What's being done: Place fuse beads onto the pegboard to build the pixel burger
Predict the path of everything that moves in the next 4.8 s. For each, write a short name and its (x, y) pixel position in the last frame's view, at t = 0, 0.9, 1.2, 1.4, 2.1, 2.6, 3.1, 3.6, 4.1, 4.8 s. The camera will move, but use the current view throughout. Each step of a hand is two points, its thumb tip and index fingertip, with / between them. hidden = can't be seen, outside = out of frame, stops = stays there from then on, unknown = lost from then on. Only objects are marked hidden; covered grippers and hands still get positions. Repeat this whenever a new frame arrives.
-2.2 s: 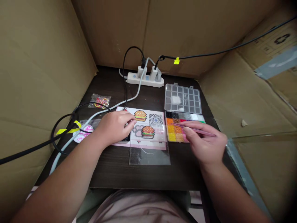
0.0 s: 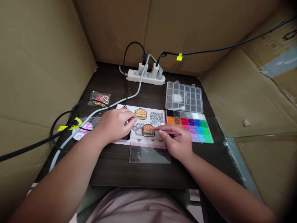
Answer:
pink tweezers: (167, 131) (165, 131) (165, 131) (165, 131) (168, 130) (202, 136) (196, 140) (194, 140) (194, 140) (188, 130)
right hand: (159, 130)/(156, 130) (159, 130)/(156, 130) (158, 130)/(156, 130) (158, 130)/(156, 130) (160, 130)/(157, 129) (192, 132)/(191, 131) (187, 137)/(186, 136) (186, 138)/(185, 138) (185, 137)/(185, 137) (179, 128)/(178, 128)

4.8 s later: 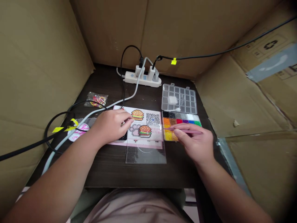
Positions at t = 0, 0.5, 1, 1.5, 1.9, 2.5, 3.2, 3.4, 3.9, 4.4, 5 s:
pink tweezers: (182, 131) (162, 132) (162, 131) (162, 132) (162, 132) (164, 131) (189, 141) (189, 141) (188, 140) (187, 140) (185, 134)
right hand: (174, 129)/(173, 129) (156, 131)/(154, 131) (156, 131)/(153, 131) (155, 131)/(153, 131) (155, 131)/(153, 131) (158, 130)/(156, 130) (181, 138)/(180, 137) (182, 138)/(180, 137) (181, 137)/(180, 137) (179, 137)/(178, 137) (177, 132)/(177, 131)

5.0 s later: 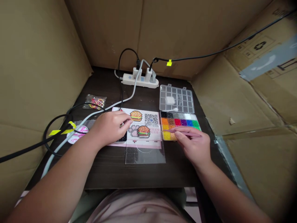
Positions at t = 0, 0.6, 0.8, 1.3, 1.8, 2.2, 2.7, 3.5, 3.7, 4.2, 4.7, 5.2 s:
pink tweezers: (182, 133) (161, 133) (161, 133) (161, 133) (164, 131) (187, 138) (185, 139) (183, 138) (183, 138) (183, 139) (185, 138) (163, 133)
right hand: (174, 131)/(174, 130) (155, 131)/(152, 131) (155, 131)/(152, 131) (155, 131)/(151, 131) (159, 130)/(157, 130) (180, 135)/(181, 134) (177, 136)/(177, 136) (176, 136)/(176, 136) (176, 136)/(176, 136) (176, 136)/(176, 136) (178, 135)/(178, 135) (157, 131)/(154, 132)

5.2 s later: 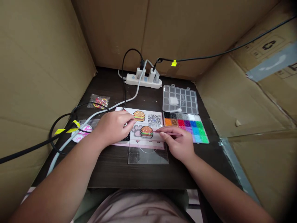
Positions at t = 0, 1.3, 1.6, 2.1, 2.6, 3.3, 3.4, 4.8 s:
pink tweezers: (167, 133) (182, 133) (194, 140) (189, 139) (188, 139) (188, 139) (188, 139) (190, 136)
right hand: (161, 131)/(158, 132) (174, 129)/(173, 129) (186, 136)/(186, 135) (181, 137)/(180, 136) (180, 136)/(180, 136) (180, 136)/(180, 136) (180, 136)/(180, 136) (180, 133)/(180, 133)

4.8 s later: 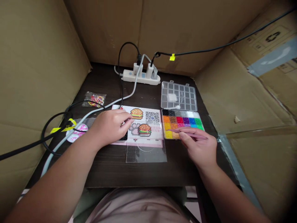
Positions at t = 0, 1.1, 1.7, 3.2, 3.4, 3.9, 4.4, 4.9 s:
pink tweezers: (188, 134) (163, 132) (183, 131) (190, 136) (190, 136) (173, 130) (165, 131) (165, 132)
right hand: (178, 131)/(178, 131) (157, 131)/(154, 130) (174, 128)/(174, 127) (181, 134)/(181, 134) (182, 133)/(181, 133) (167, 129)/(165, 129) (159, 130)/(156, 131) (158, 130)/(156, 131)

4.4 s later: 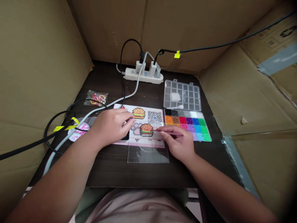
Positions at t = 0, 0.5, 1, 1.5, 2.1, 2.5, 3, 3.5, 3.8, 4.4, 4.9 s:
pink tweezers: (168, 132) (167, 132) (190, 133) (190, 138) (191, 138) (193, 138) (171, 131) stops
right hand: (161, 131)/(158, 131) (161, 131)/(158, 131) (180, 129)/(179, 129) (182, 135)/(181, 135) (183, 136)/(181, 136) (184, 135)/(183, 136) (165, 130)/(162, 130) (162, 131)/(159, 131) stops

